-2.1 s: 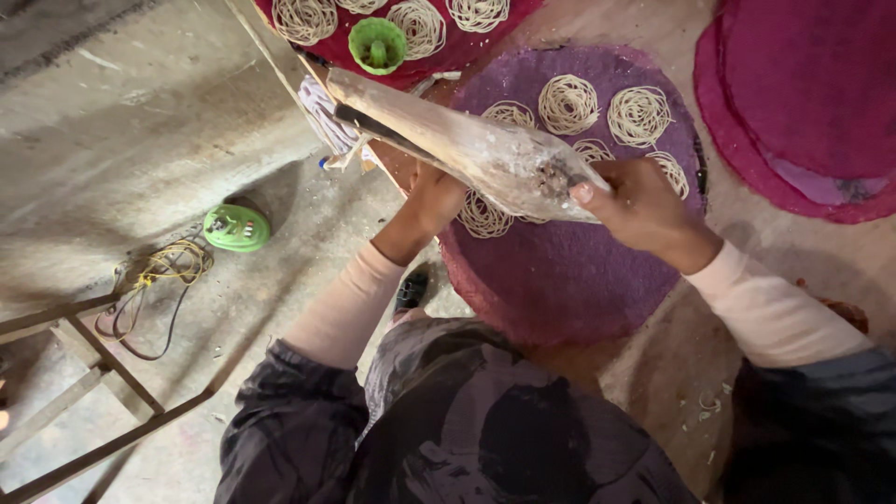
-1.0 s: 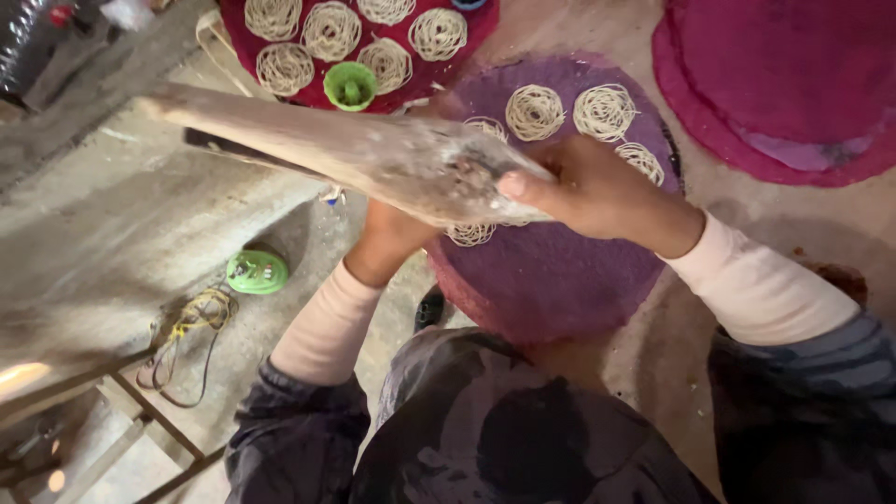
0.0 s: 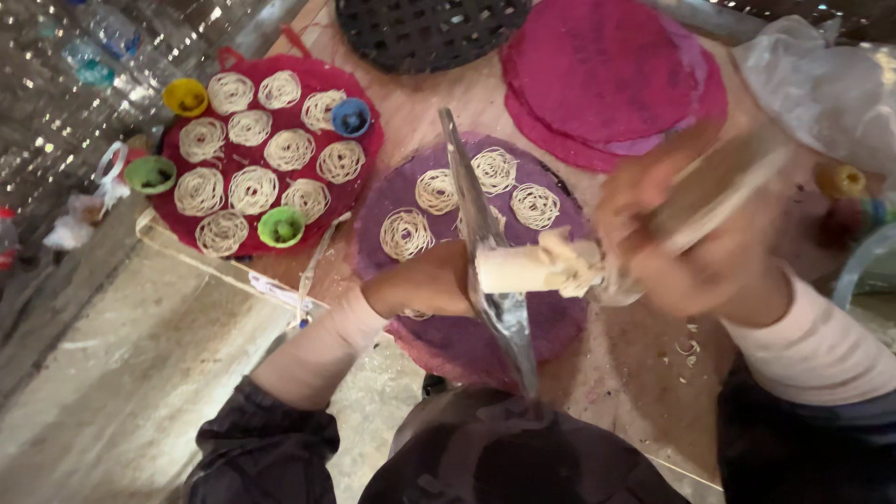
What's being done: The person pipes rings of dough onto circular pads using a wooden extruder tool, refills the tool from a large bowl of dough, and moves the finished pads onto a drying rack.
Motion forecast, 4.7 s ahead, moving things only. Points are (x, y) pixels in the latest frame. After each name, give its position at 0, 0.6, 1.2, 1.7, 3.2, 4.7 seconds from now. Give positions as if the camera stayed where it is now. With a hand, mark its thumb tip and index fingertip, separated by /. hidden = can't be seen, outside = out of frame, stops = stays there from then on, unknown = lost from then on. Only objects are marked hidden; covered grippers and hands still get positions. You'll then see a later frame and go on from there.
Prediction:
wooden extruder plunger with pale peg: (637, 252) (558, 220) (567, 271) (581, 247) (611, 150) (766, 133)
wooden extruder barrel with red nozzle: (493, 273) (433, 205) (472, 179) (472, 147) (560, 231) (746, 259)
left hand: (495, 317)/(509, 274) (464, 197)/(472, 142) (487, 185)/(503, 179) (468, 183)/(484, 161) (579, 151)/(589, 127) (782, 234)/(806, 204)
right hand: (627, 247)/(635, 198) (622, 278)/(632, 246) (603, 249)/(610, 232) (615, 228)/(562, 224) outside outside

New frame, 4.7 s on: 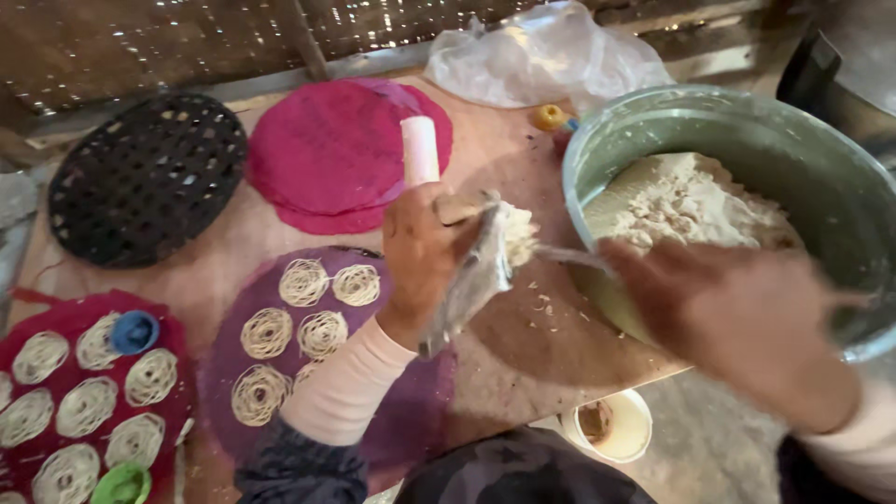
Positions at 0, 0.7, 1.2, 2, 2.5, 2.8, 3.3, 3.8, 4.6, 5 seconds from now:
wooden extruder plunger with pale peg: (423, 175) (277, 230) (293, 236) (377, 373) (357, 283) (308, 376) (349, 366) (400, 274) (423, 256) (373, 282)
wooden extruder barrel with red nozzle: (483, 259) (363, 289) (375, 259) (225, 341) (258, 408) (313, 434) (332, 417) (354, 329) (378, 301) (341, 329)
long metal dough knife: (616, 266) (474, 301) (472, 306) (628, 291) hidden hidden hidden hidden hidden hidden
purple round pad with dough rings: (329, 371) (329, 371) (329, 371) (329, 371) (329, 371) (329, 371) (329, 371) (329, 371) (333, 370) (322, 354)
left hand: (490, 226)/(481, 202) (362, 247)/(322, 239) (329, 240)/(365, 225) (284, 284)/(276, 257) (300, 393)/(264, 379) (348, 426)/(333, 396) (350, 412)/(337, 399) outside (326, 483)/(263, 496) (234, 467)/(192, 438)
right hand: (635, 288)/(608, 250) (535, 308)/(479, 276) (504, 325)/(502, 301) (395, 308)/(300, 414) (367, 323)/(350, 265) (369, 408)/(312, 340) (394, 419)/(344, 348) (442, 342)/(388, 345) (455, 320)/(398, 309) (416, 327)/(383, 330)

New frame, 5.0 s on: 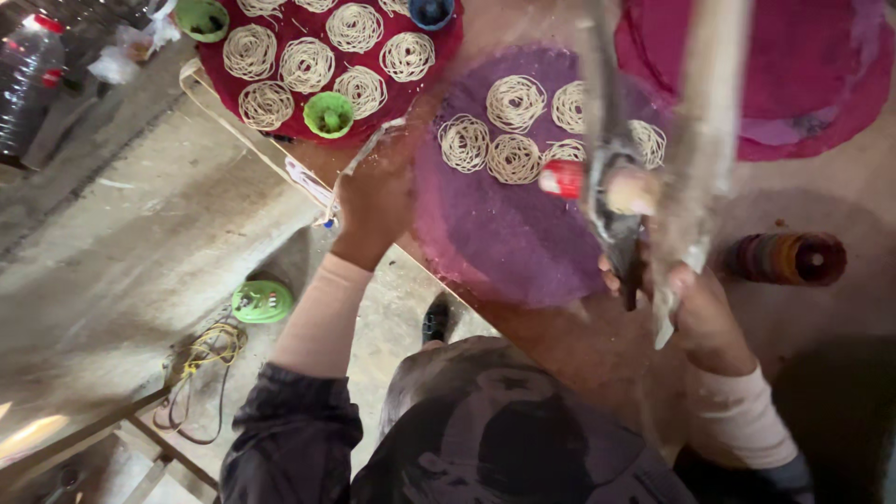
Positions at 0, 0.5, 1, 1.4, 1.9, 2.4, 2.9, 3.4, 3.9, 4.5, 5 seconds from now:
wooden extruder plunger with pale peg: (693, 189) (532, 104) (486, 174) (495, 162) (499, 173) (484, 184) (524, 181) (533, 170) (552, 146) (546, 198) (534, 179)
wooden extruder barrel with red nozzle: (609, 189) (495, 168) (459, 206) (476, 200) (478, 207) (469, 222) (493, 210) (502, 194) (515, 188) (522, 226) (514, 215)
left hand: (412, 179)/(410, 126) (170, 46)/(261, 6) (284, 98)/(325, 119) (282, 88)/(321, 112) (301, 92)/(333, 120) (285, 103)/(324, 136) (371, 110)/(410, 100) (481, 170)/(488, 164) (330, 72)/(414, 50) (383, 91)/(410, 137) (363, 81)/(386, 125)
right hand: (687, 273)/(623, 227) (604, 133)/(549, 181) (566, 199)/(543, 206) (577, 185)/(582, 195) (569, 193)/(595, 216) (556, 209)/(581, 234) (583, 214)/(584, 206) (587, 209)/(586, 194) (618, 194)/(591, 205) (609, 223)/(609, 242) (601, 206)/(616, 230)

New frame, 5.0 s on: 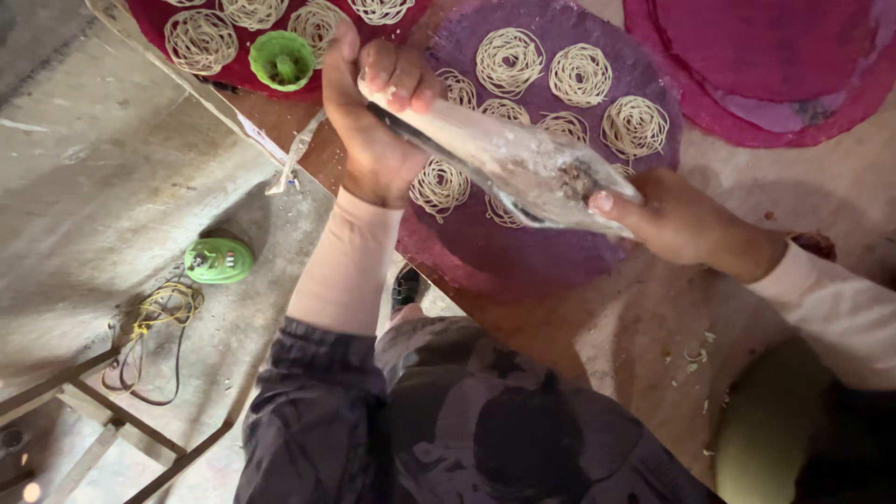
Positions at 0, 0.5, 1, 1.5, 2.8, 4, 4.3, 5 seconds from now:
wooden extruder plunger with pale peg: (532, 165) (537, 168) (560, 171) (565, 184) (664, 201) outside (889, 141) (762, 7)
wooden extruder barrel with red nozzle: (507, 203) (509, 200) (533, 205) (538, 212) (571, 190) (654, 248) (691, 118) (611, 131)
left hand: (339, 33)/(367, 91) (338, 34)/(366, 96) (376, 40)/(401, 103) (552, 173)/(565, 162) (589, 213)/(599, 178) (680, 296)/(736, 248) (821, 141)/(876, 48) (677, 134)/(710, 57)
right hand: (600, 198)/(609, 221) (598, 197)/(622, 217) (615, 211)/(642, 220) (628, 225)/(630, 209) outside outside outside (701, 181)/(703, 170)

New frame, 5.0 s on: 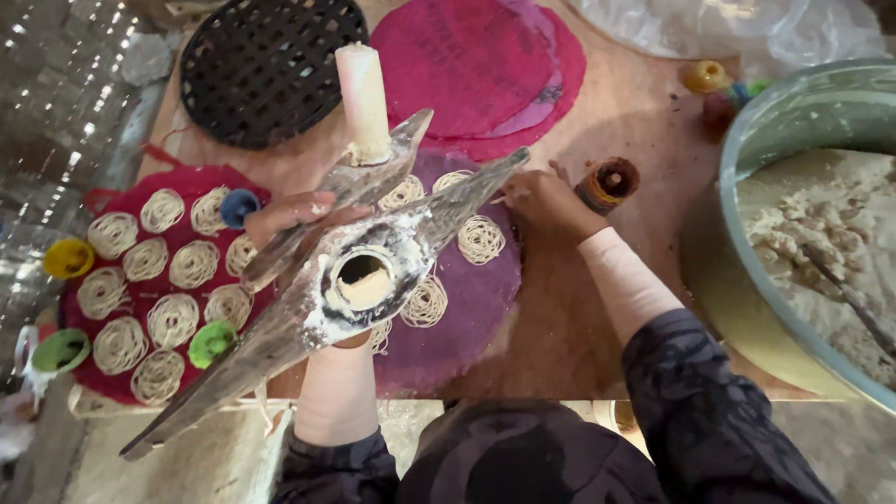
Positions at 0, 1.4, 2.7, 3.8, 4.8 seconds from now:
wooden extruder plunger with pale peg: (364, 168) (378, 148) (530, 123) (540, 94) (511, 86)
wooden extruder barrel with red nozzle: (361, 280) (360, 269) (525, 236) (582, 155) (549, 142)
long metal dough knife: (851, 301) (851, 301) (832, 226) (758, 286) (631, 264)
left hand: (402, 244)/(368, 205) (413, 228)/(381, 186) (516, 199)/(502, 167) (595, 145)/(572, 107) (569, 129)/(519, 106)
right hand: (511, 200)/(507, 193) outside (791, 233)/(790, 219) (800, 355)/(783, 285) (647, 305)/(648, 268)

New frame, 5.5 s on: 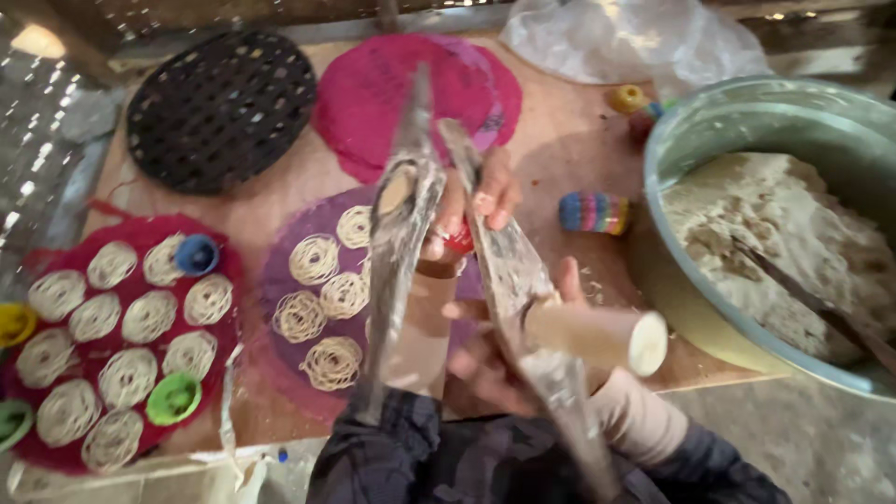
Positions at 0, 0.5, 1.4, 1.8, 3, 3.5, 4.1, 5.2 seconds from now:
wooden extruder plunger with pale peg: (539, 325) (540, 248) (403, 301) (131, 424) (241, 359) (334, 257) (331, 312) (331, 322)
wooden extruder barrel with red nozzle: (403, 203) (404, 303) (382, 348) (184, 461) (245, 414) (323, 308) (324, 353) (335, 358)
left hand: (506, 170)/(471, 122) (445, 310)/(426, 283) (420, 332)/(395, 295) (227, 393)/(172, 389) (286, 355)/(250, 340) (205, 385)/(190, 300) (111, 396)/(161, 365) (129, 387)/(161, 367)
right hand: (564, 275)/(493, 296) (538, 281)/(542, 213) (497, 259)/(446, 212) (462, 227)/(462, 223) (503, 315)/(481, 310) (393, 272)/(381, 290) (400, 290)/(400, 291) (393, 303)/(437, 296)

